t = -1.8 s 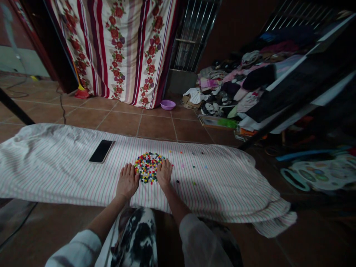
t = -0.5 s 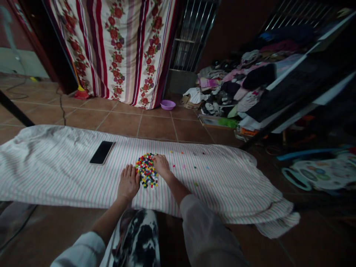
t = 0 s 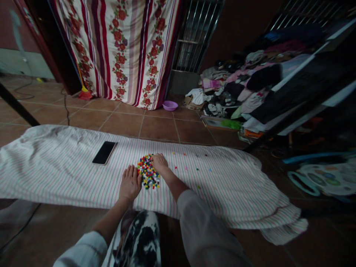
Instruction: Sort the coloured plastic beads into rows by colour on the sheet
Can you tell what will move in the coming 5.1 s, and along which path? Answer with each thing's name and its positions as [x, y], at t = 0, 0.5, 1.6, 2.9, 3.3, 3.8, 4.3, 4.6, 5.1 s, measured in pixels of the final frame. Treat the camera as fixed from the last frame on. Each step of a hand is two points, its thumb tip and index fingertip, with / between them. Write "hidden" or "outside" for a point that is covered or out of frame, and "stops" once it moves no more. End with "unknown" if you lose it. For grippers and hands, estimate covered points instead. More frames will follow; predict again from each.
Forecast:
black bead: hidden [156, 161] [183, 184] [180, 185] [182, 188] [183, 188] [183, 186] hidden hidden
left hand: [141, 176]/[138, 169] [140, 176]/[137, 169] [139, 178]/[138, 171] [139, 177]/[137, 170] [139, 177]/[138, 171] [148, 191]/[145, 172] [148, 184]/[145, 169] stops
right hand: [152, 162]/[151, 161] [157, 163]/[154, 161] [185, 187]/[180, 183] [183, 187]/[180, 185] [182, 187]/[179, 185] [183, 188]/[180, 186] [186, 187]/[183, 184] [180, 176]/[176, 172] [168, 160]/[164, 159]

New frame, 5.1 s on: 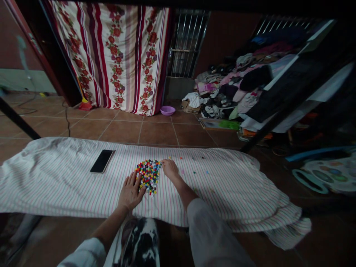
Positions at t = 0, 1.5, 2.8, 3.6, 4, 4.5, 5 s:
light blue bead: [161, 163] [159, 161] [209, 173] [210, 171] [211, 173] [213, 174] [214, 176]
left hand: [144, 188]/[141, 175] [143, 188]/[141, 176] [142, 190]/[143, 184] [141, 190]/[142, 184] [141, 190]/[142, 183] [140, 190]/[142, 186] [140, 190]/[142, 186]
right hand: [165, 164]/[160, 164] [161, 162]/[157, 162] [213, 177]/[207, 172] [211, 174]/[207, 172] [213, 176]/[208, 170] [218, 178]/[213, 173] [217, 182]/[210, 176]

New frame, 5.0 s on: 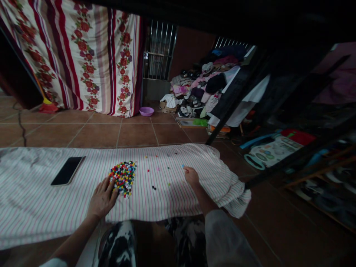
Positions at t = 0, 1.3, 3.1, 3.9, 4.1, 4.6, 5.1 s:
left hand: [114, 194]/[117, 189] [116, 193]/[117, 184] [116, 191]/[115, 181] stops

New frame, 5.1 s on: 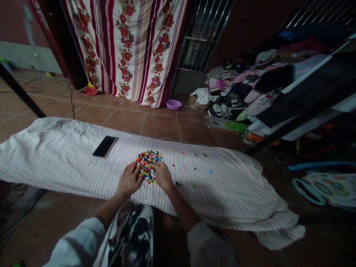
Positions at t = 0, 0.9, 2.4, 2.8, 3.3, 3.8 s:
right hand: [157, 170]/[151, 166] [142, 159]/[141, 161] [142, 158]/[141, 157] [143, 160]/[141, 162] [144, 161]/[141, 161] [140, 163]/[138, 163]

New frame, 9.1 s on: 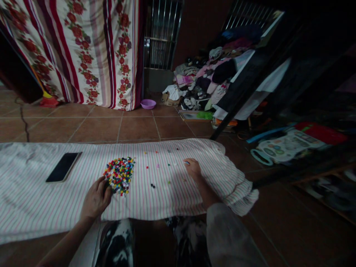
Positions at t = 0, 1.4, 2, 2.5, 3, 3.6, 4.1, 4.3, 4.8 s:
yellow bead: hidden hidden hidden hidden hidden [131, 177] [139, 163] [145, 153] [145, 151]
left hand: [109, 190]/[111, 187] [109, 190]/[111, 189] [109, 190]/[110, 189] [108, 190]/[110, 188] [104, 187]/[106, 180] [105, 190]/[108, 186] [106, 188]/[108, 183] [106, 187]/[106, 179] [107, 187]/[107, 180]
right hand: [186, 164]/[183, 162] [177, 165]/[174, 163] [180, 166]/[175, 163] [178, 165]/[175, 160] [140, 179]/[136, 179] [132, 181]/[129, 180] [141, 165]/[138, 163] [146, 155]/[143, 154] [146, 152]/[143, 152]

